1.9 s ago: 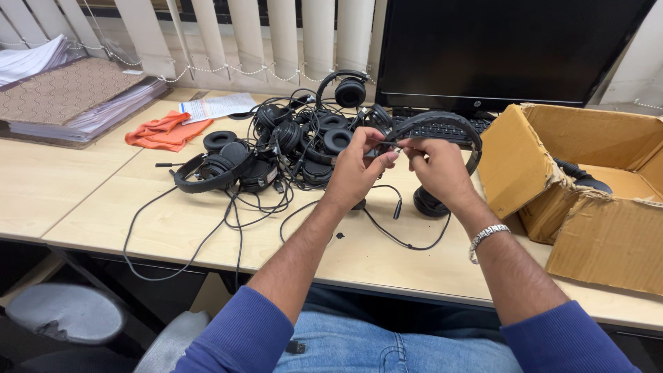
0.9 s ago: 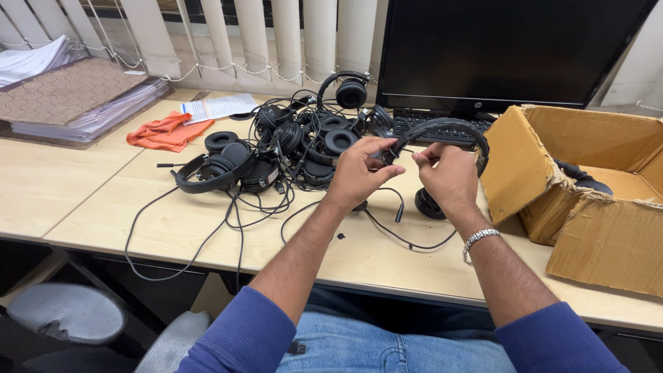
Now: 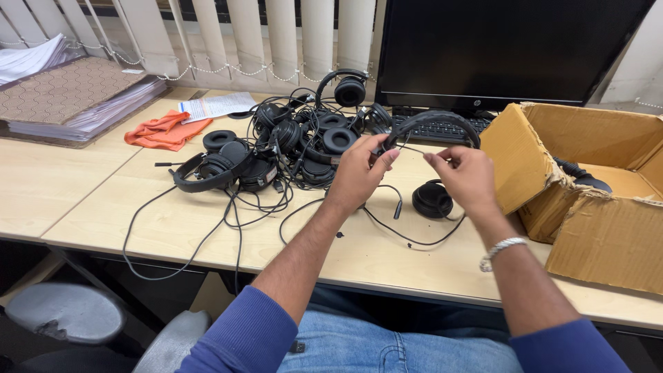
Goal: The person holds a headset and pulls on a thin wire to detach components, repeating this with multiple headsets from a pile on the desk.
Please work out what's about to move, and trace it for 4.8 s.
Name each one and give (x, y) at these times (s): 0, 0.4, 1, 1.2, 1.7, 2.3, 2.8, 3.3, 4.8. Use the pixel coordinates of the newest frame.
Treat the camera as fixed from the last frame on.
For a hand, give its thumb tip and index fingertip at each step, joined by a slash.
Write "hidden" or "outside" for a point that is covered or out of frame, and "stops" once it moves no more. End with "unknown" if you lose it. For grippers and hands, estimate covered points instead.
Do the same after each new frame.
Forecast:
black wired headset with microphone: (431, 117) (425, 113) (430, 125) (429, 125) (426, 132) (423, 128) (422, 122) (407, 110) (397, 106)
left hand: (397, 150)/(394, 137) (388, 146)/(385, 138) (389, 150)/(391, 146) (391, 151)/(389, 141) (386, 140)/(383, 159) (386, 151)/(387, 158) (378, 148)/(391, 122) (362, 138)/(372, 129) (361, 140)/(364, 129)
right hand: (426, 158)/(434, 165) (469, 180)/(470, 176) (446, 106)/(443, 96) (425, 96)/(420, 88) (387, 124)/(383, 115) (399, 103)/(399, 93) (430, 105)/(429, 104) (434, 173)/(426, 169) (378, 166)/(377, 160)

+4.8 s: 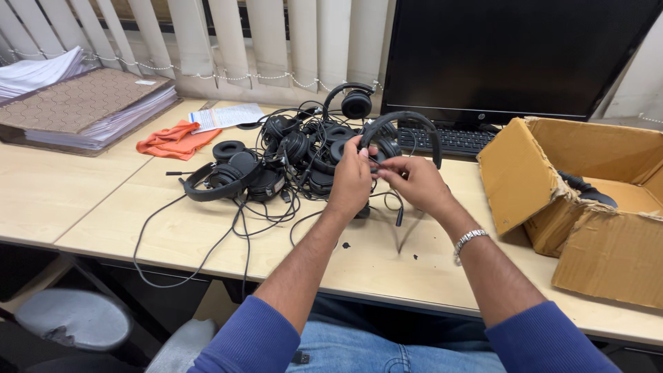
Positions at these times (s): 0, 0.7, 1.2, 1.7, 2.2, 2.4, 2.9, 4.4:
black wired headset with microphone: (400, 117) (407, 126) (410, 133) (418, 142) (397, 121) (395, 120) (394, 121) (386, 122)
left hand: (365, 150)/(368, 140) (385, 152)/(380, 131) (384, 151)/(383, 144) (382, 152)/(388, 148) (361, 144)/(362, 136) (360, 144)/(361, 137) (361, 142)/(362, 140) (355, 142)/(355, 141)
right hand: (381, 175)/(380, 169) (391, 129)/(387, 111) (395, 117)/(399, 103) (429, 132)/(428, 130) (447, 178)/(440, 169) (445, 189)/(438, 179) (445, 206)/(440, 193) (412, 205)/(410, 205)

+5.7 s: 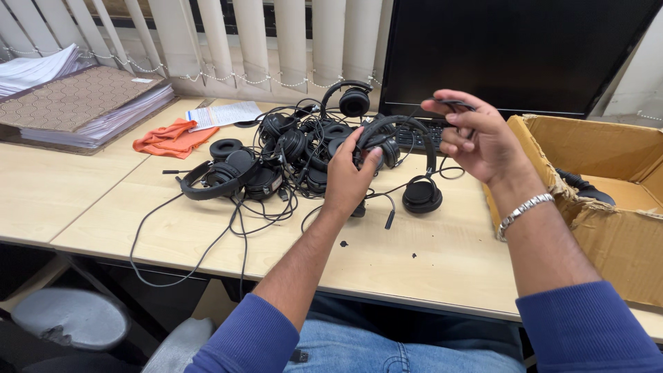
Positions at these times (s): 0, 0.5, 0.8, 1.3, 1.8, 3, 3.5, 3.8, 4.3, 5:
black wired headset with microphone: (394, 121) (397, 126) (399, 129) (405, 131) (411, 138) (382, 118) (383, 115) (383, 118) (373, 110) (382, 116)
left hand: (378, 149)/(361, 125) (384, 147)/(376, 145) (391, 151)/(382, 154) (389, 155)/(386, 158) (413, 154)/(406, 126) (364, 123)/(360, 113) (363, 121)/(360, 112) (364, 123)/(362, 114) (347, 120)/(344, 114) (356, 126)/(355, 119)
right hand: (452, 115)/(441, 98) (415, 83)/(407, 71) (411, 87)/(402, 74) (410, 104)/(404, 103) (406, 118)/(399, 120) (454, 166)/(446, 165) (446, 172)/(445, 176) (415, 175)/(416, 158) (443, 205)/(439, 205) (444, 181)/(440, 175)

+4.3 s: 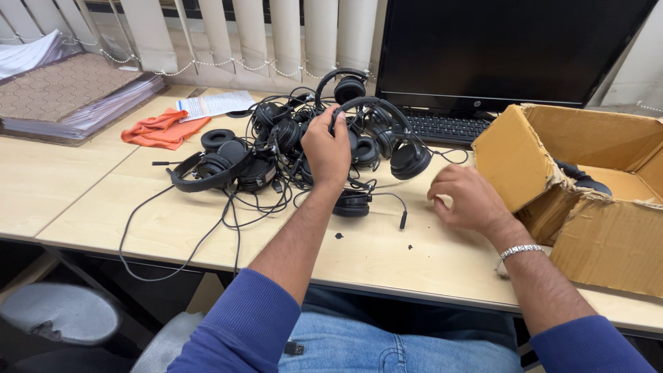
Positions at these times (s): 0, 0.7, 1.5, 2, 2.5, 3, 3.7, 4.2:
black wired headset with microphone: (367, 102) (376, 108) (388, 112) (389, 111) (379, 111) (374, 105) (396, 124) (396, 123)
left hand: (340, 112)/(337, 106) (350, 118)/(348, 111) (366, 121)/(361, 112) (365, 117)/(361, 108) (358, 117)/(354, 106) (351, 113)/(347, 102) (382, 130)/(379, 119) (386, 131)/(380, 119)
right hand: (438, 198)/(434, 198) (439, 173)/(435, 168) (426, 152)/(425, 150) (374, 174)/(374, 171) (427, 170)/(428, 167) (450, 171)/(445, 167) (436, 129)/(436, 105) (394, 162)/(398, 143)

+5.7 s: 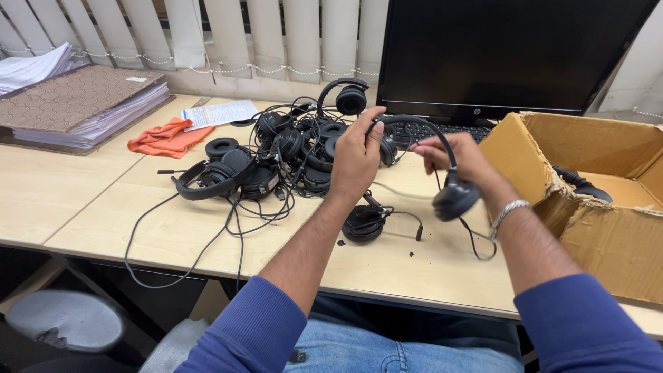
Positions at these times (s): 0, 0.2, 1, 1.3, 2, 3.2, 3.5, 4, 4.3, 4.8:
black wired headset with microphone: (406, 119) (401, 114) (388, 112) (395, 116) (391, 109) (416, 141) (417, 142) (422, 140) (423, 138) (411, 133)
left hand: (380, 122)/(382, 108) (370, 123)/(374, 111) (360, 126)/(356, 124) (369, 126)/(361, 125) (366, 122)/(355, 118) (413, 147)/(397, 137) (408, 146)/(393, 140) (411, 140)/(407, 134) (399, 146)/(419, 124) (386, 139)/(392, 129)
right hand: (418, 150)/(414, 151) (414, 169)/(405, 169) (419, 193)/(401, 188) (417, 199)/(408, 200) (455, 177)/(430, 173) (450, 97)/(432, 103) (450, 96)/(433, 108) (439, 120)/(432, 107) (452, 125)/(441, 117) (446, 153)/(439, 155)

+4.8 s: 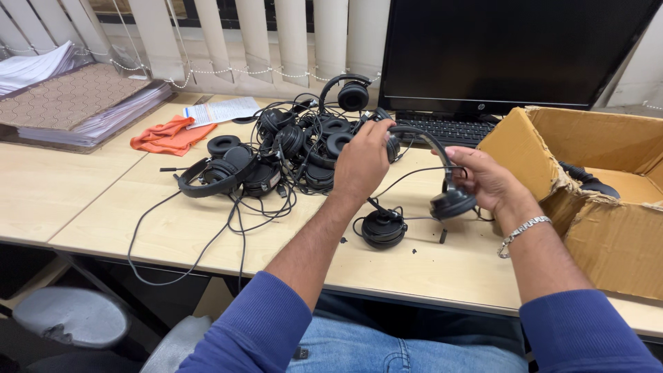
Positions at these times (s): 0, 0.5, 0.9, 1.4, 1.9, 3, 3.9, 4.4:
black wired headset with microphone: (410, 130) (399, 127) (387, 124) (400, 126) (402, 130) (406, 129) (398, 124) (403, 128)
left hand: (386, 136)/(391, 125) (370, 133)/(372, 122) (356, 132)/(358, 121) (370, 132)/(372, 124) (384, 131)/(386, 125) (386, 132)/(388, 122) (370, 128)/(372, 121) (379, 130)/(382, 122)
right hand: (446, 149)/(439, 152) (447, 160)/(446, 158) (459, 176)/(455, 176) (471, 151)/(458, 144) (419, 127)/(412, 124) (424, 146)/(431, 131) (438, 192)/(439, 196) (485, 132)/(473, 132)

